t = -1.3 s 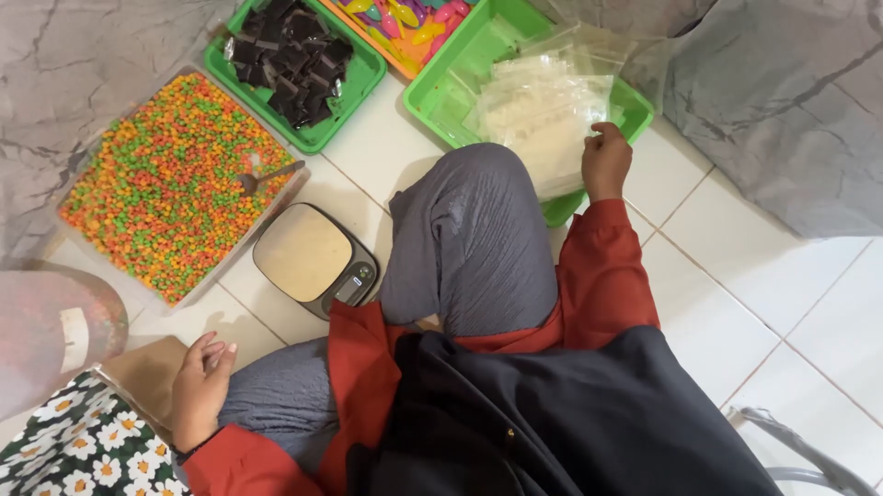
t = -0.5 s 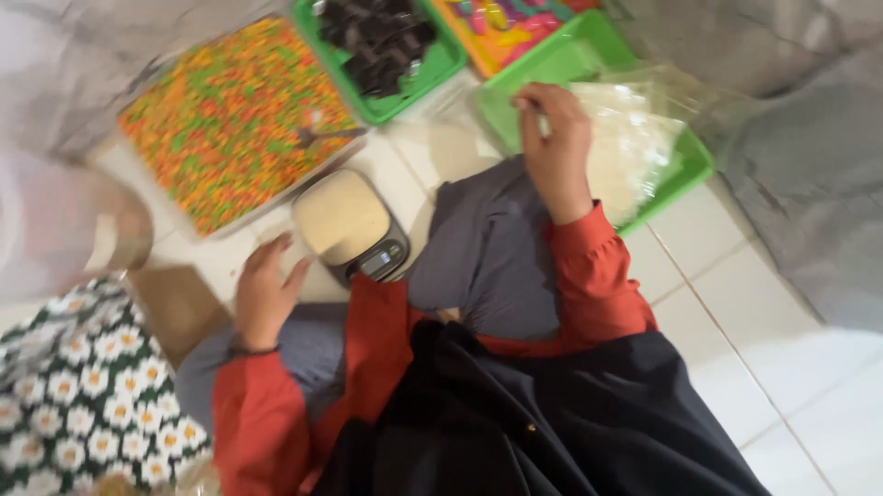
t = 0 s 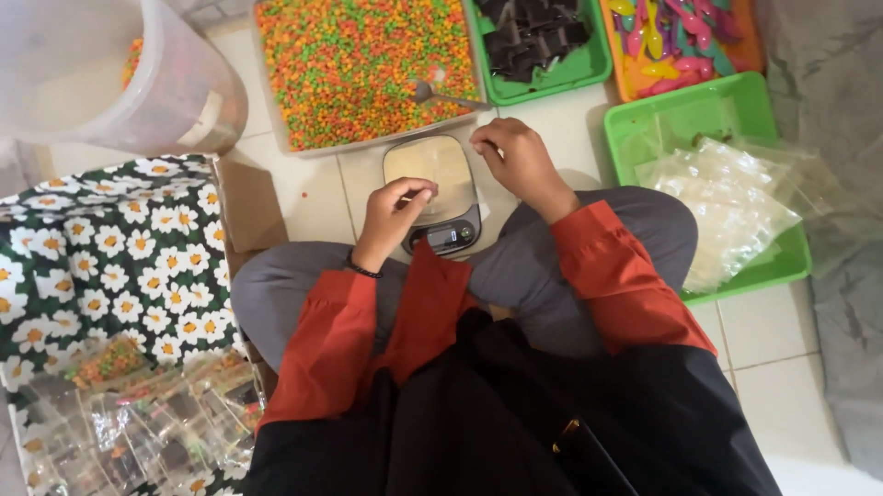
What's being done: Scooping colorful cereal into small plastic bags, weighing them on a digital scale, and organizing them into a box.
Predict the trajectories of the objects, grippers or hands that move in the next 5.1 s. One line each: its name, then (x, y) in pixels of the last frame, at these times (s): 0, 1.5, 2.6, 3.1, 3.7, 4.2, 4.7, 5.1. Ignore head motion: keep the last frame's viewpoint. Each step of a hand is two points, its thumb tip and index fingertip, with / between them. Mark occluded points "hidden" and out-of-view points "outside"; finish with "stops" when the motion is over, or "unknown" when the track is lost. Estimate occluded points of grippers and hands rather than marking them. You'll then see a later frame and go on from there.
small clear plastic bag: (450, 165) (418, 156) (449, 201) (450, 188) (446, 171) (404, 133) (414, 134) (415, 132)
left hand: (432, 194)/(435, 190) (443, 193)/(433, 201) (469, 211)/(451, 163) (446, 200)/(434, 166) (466, 190)/(431, 132) (428, 142)/(376, 92) (437, 148)/(387, 98) (437, 148)/(389, 98)
right hand: (479, 146)/(475, 144) (453, 189)/(442, 173) (462, 190)/(453, 182) (475, 174)/(467, 165) (478, 156)/(468, 140) (689, 44)/(686, 45) (635, 63)/(643, 60) (633, 55)/(641, 54)

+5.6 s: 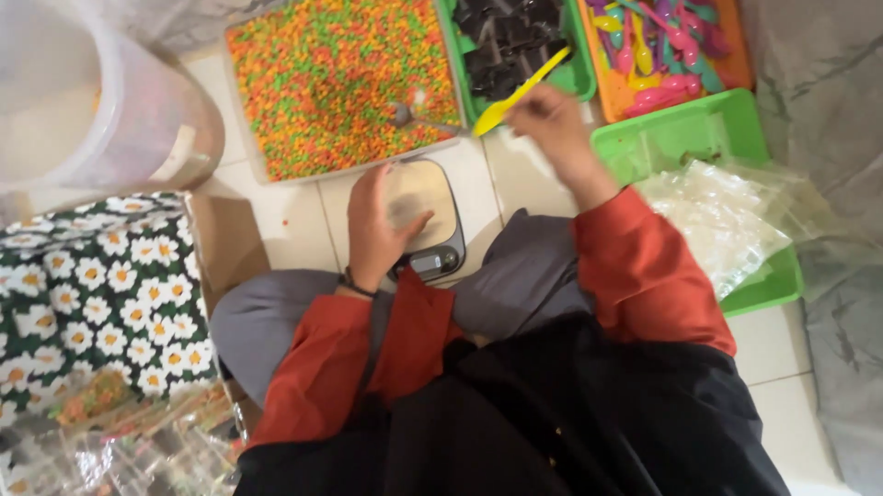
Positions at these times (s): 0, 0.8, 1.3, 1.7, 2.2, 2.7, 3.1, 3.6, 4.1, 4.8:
small clear plastic bag: (403, 207) (311, 157) (300, 165) (374, 167) (378, 169) (343, 150) (355, 153) (348, 152) (355, 146) (377, 127)
yellow plastic spoon: (520, 92) (325, 159) (296, 143) (355, 137) (354, 143) (345, 153) (356, 156) (359, 144) (368, 135) (383, 121)
metal spoon: (428, 121) (428, 121) (428, 121) (428, 121) (428, 121) (444, 132) (426, 117) (439, 111) (418, 121) (394, 139)
left hand: (431, 212)/(391, 163) (345, 168)/(283, 132) (254, 152)/(281, 110) (377, 169)/(349, 108) (378, 159)/(347, 110) (367, 161)/(320, 121) (384, 170)/(334, 123) (382, 154)/(343, 115) (387, 156)/(351, 113) (398, 144)/(354, 95)
right hand: (512, 120)/(512, 111) (480, 140)/(489, 118) (473, 150)/(489, 136) (386, 234)/(399, 134) (389, 226)/(397, 145) (473, 144)/(485, 134) (461, 110)/(458, 109) (490, 100)/(481, 97) (471, 105)/(463, 101) (395, 150)/(386, 133)

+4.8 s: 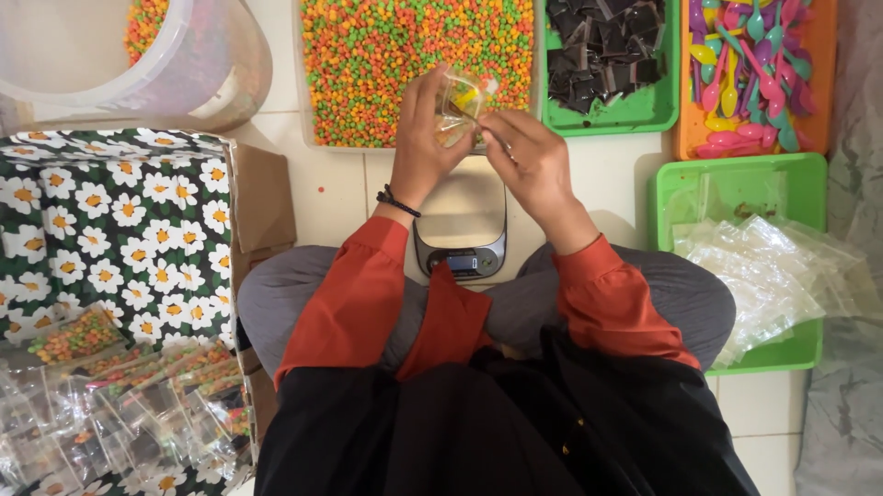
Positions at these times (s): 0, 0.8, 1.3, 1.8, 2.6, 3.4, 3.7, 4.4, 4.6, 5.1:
small clear plastic bag: (458, 105) (421, 108) (412, 121) (422, 116) (414, 94) (428, 112) (420, 94) (422, 96) (415, 110) (429, 107)
yellow plastic spoon: (466, 99) (425, 110) (421, 116) (420, 110) (417, 96) hidden hidden (424, 99) (418, 110) hidden
metal spoon: (483, 124) (510, 123) (519, 104) (480, 102) (490, 127) (496, 98) (539, 78) (497, 127) (510, 105) (497, 99)
left hand: (473, 127)/(445, 65) (438, 122)/(411, 72) (434, 129)/(411, 81) (447, 123)/(414, 72) (443, 100)/(386, 54) (454, 125)/(418, 72) (447, 103)/(396, 57) (453, 104)/(397, 58) (436, 117)/(404, 72) (453, 124)/(411, 77)
right hand: (486, 138)/(483, 118) (531, 118)/(527, 113) (556, 106)/(550, 100) (514, 114)/(506, 100) (520, 128)/(513, 124) (534, 104)/(525, 94) (569, 93)/(564, 80) (521, 127)/(516, 121) (548, 111)/(539, 103) (534, 101)/(526, 95)

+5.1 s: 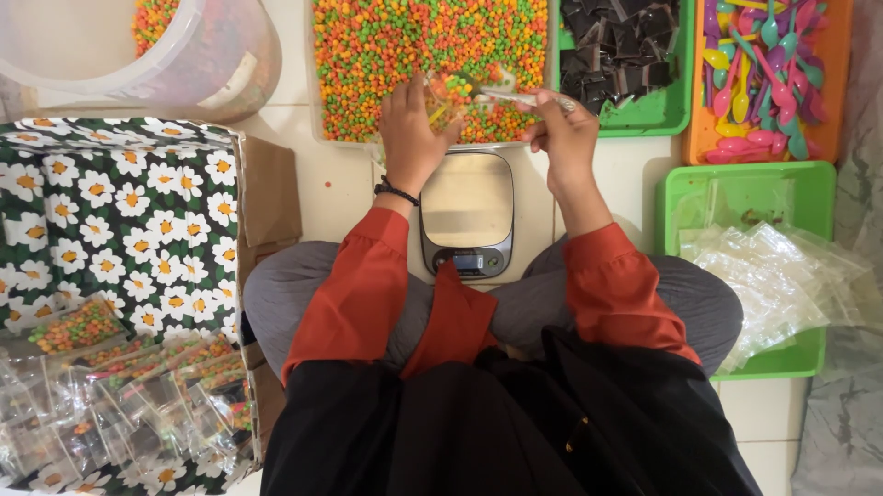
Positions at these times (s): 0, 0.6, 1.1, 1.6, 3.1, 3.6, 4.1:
small clear plastic bag: (436, 102) (408, 87) (426, 89) (435, 102) (469, 200) (457, 199) (458, 199)
metal spoon: (505, 95) (517, 106) (532, 94) (505, 87) (496, 105) stops
left hand: (460, 119)/(419, 71) (424, 92)/(375, 45) (443, 100)/(401, 50) (458, 108)/(416, 59) (453, 192)/(422, 129) (345, 179)/(309, 148) (348, 181)/(308, 151)
right hand: (543, 97)/(535, 92) (546, 109)/(540, 104) (570, 97)/(561, 92) (547, 96)/(538, 86) (508, 196)/(511, 185) (500, 195)/(506, 176) (524, 186)/(521, 173)

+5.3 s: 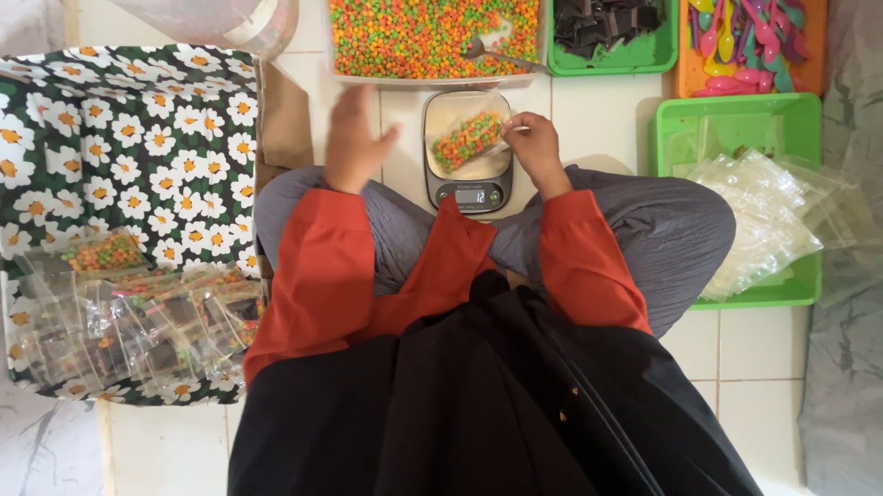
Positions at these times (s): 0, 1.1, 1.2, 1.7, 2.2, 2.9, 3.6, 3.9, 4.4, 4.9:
small clear plastic bag: (468, 141) (450, 99) (444, 95) (423, 82) (425, 76) (460, 103) (476, 117) (471, 109) (472, 119) (471, 139)
dark chocolate sachet: hidden hidden hidden hidden outside (490, 91) (486, 117) (479, 119) (474, 117) (478, 130)
left hand: (395, 126)/(368, 84) (468, 125)/(443, 63) (462, 116)/(431, 58) (452, 98)/(411, 50) (452, 96)/(413, 48) (472, 127)/(456, 59) (471, 139)/(478, 72) (464, 137)/(460, 68) (472, 141)/(466, 72) (480, 118)/(475, 103)
right hand: (505, 133)/(504, 131) (589, 44)/(595, 24) (618, 31)/(623, 26) (609, 54)/(619, 23) (629, 13)/outside (504, 93)/(498, 72) (504, 109)/(491, 108) (503, 110)/(498, 100) (484, 116)/(482, 100) (484, 122)/(480, 114)

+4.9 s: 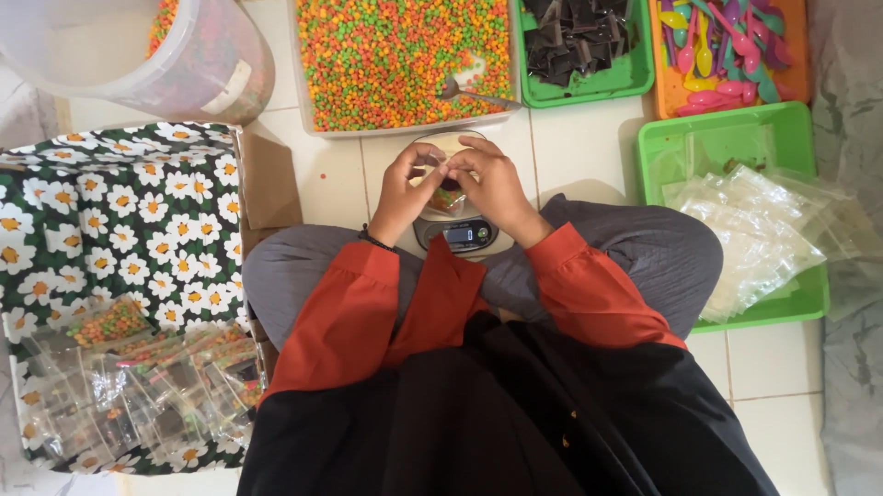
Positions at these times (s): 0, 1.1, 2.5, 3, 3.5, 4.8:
small clear plastic bag: (444, 189) (435, 200) (434, 201) (435, 202) (438, 212) (436, 195)
left hand: (450, 170)/(443, 156) (432, 161)/(428, 159) (438, 160)/(434, 161) (437, 161)/(431, 161) (436, 163)/(430, 162) (445, 168)/(442, 161)

